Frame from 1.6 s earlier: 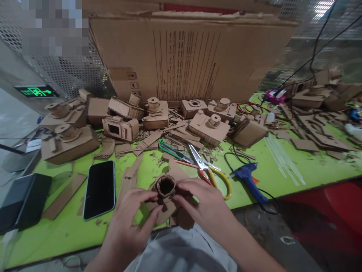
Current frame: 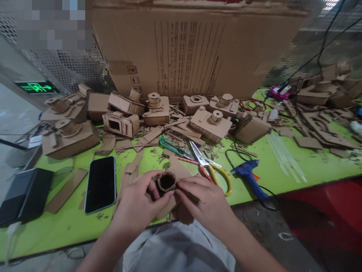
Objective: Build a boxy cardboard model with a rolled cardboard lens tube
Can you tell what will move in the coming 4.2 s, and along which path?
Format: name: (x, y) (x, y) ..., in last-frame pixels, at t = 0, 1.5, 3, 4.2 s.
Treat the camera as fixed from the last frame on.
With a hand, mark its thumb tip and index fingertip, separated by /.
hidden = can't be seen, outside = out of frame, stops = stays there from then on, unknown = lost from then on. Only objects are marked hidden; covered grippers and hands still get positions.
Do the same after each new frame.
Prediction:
boxy cardboard model with lens tube: (167, 190) (166, 190) (165, 185) (163, 182)
narrow cardboard strip: (166, 192) (166, 192) (164, 188) (159, 186)
left hand: (168, 191)/(162, 174) (165, 193)/(162, 176) (166, 187)/(176, 176) (163, 184)/(169, 175)
right hand: (179, 189)/(172, 187) (175, 188)/(172, 189) (180, 190)/(172, 185) (205, 181)/(198, 175)

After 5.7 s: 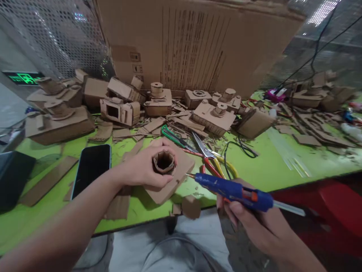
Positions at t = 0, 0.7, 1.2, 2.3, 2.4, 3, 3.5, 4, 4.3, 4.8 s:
blue hot glue gun: hidden (214, 189) (212, 191) (213, 193) (215, 193) (213, 193) (214, 194) (222, 198) (220, 198) (216, 194)
left hand: (168, 178)/(174, 166) (166, 180)/(175, 165) (164, 180)/(175, 165) stops

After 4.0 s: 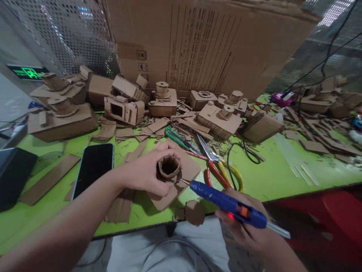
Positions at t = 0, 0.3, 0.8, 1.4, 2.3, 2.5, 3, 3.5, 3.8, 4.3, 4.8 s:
boxy cardboard model with lens tube: (170, 177) (170, 177) (170, 177) (170, 177) (170, 178) (170, 177) (170, 178) (167, 181) (165, 181) stops
blue hot glue gun: (231, 206) (228, 206) (224, 201) (249, 199) (239, 161) stops
left hand: (166, 184)/(180, 169) (166, 183)/(180, 169) (166, 184)/(180, 169) (167, 185)/(179, 168) (168, 185)/(180, 169) (169, 185)/(179, 169) (166, 188)/(172, 159) (135, 181)/(156, 168) (144, 182)/(154, 175) (155, 189)/(155, 181) (159, 184)/(157, 174)
right hand: (217, 206)/(227, 217) (217, 204)/(227, 217) (214, 202)/(228, 215) (231, 197)/(236, 200) (188, 167)/(181, 172) (183, 168)/(179, 172) (182, 170)/(180, 172) (179, 170)/(177, 172) (178, 170)/(176, 174) (175, 175)/(173, 177) (174, 179)/(175, 178)

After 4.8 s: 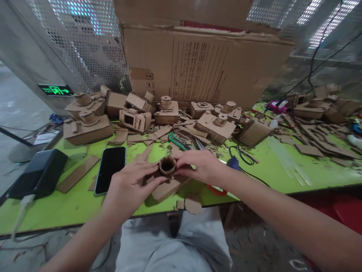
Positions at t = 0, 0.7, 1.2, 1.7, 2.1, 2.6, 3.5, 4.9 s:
left hand: (163, 176)/(162, 168) (166, 175)/(157, 170) (167, 174)/(158, 171) (165, 174)/(158, 171) (164, 174)/(158, 171) (166, 173)/(158, 170) (159, 171)/(156, 168) (167, 174)/(165, 160)

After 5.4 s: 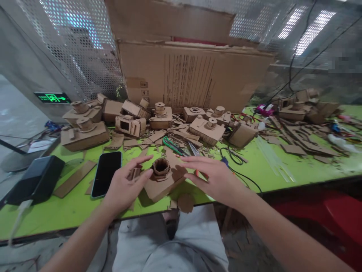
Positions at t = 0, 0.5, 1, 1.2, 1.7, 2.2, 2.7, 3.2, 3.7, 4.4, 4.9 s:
blue hot glue gun: (225, 162) (225, 162) (225, 162) (225, 162) (225, 162) (225, 162) (230, 175) (252, 170) (204, 190) (197, 182) (200, 180)
left hand: (152, 169)/(152, 158) (146, 165)/(147, 162) (157, 178)/(157, 164) (156, 177)/(157, 163) (159, 177)/(155, 159) (158, 177)/(155, 162) (160, 179)/(155, 160) (161, 204)/(157, 157) (158, 195)/(157, 158) (159, 194)/(157, 157) (154, 192)/(157, 157)
right hand: (186, 175)/(177, 168) (190, 189)/(181, 183) (174, 173)/(165, 168) (174, 174)/(164, 166) (174, 175)/(165, 165) (175, 176)/(165, 167) (236, 183)/(233, 169) (245, 182)/(243, 177) (203, 196)/(201, 205) (195, 189)/(204, 206) (196, 187)/(206, 203)

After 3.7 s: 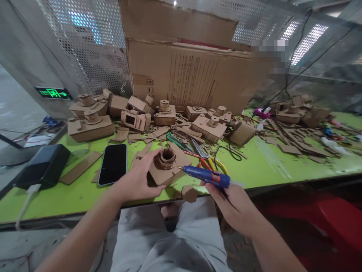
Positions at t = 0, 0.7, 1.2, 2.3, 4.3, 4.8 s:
boxy cardboard model with lens tube: (169, 166) (170, 166) (170, 165) (173, 168) (161, 165) (156, 162)
blue hot glue gun: (208, 177) (202, 170) (205, 169) (208, 152) hidden (185, 146)
left hand: (163, 184)/(163, 148) (164, 183)/(163, 148) (158, 181)/(162, 148) (154, 180)/(166, 153) (161, 183)/(156, 146) (165, 178)/(153, 143)
right hand: (208, 182)/(206, 192) (199, 176)/(208, 193) (201, 175)/(210, 190) (206, 157)/(222, 173) unknown

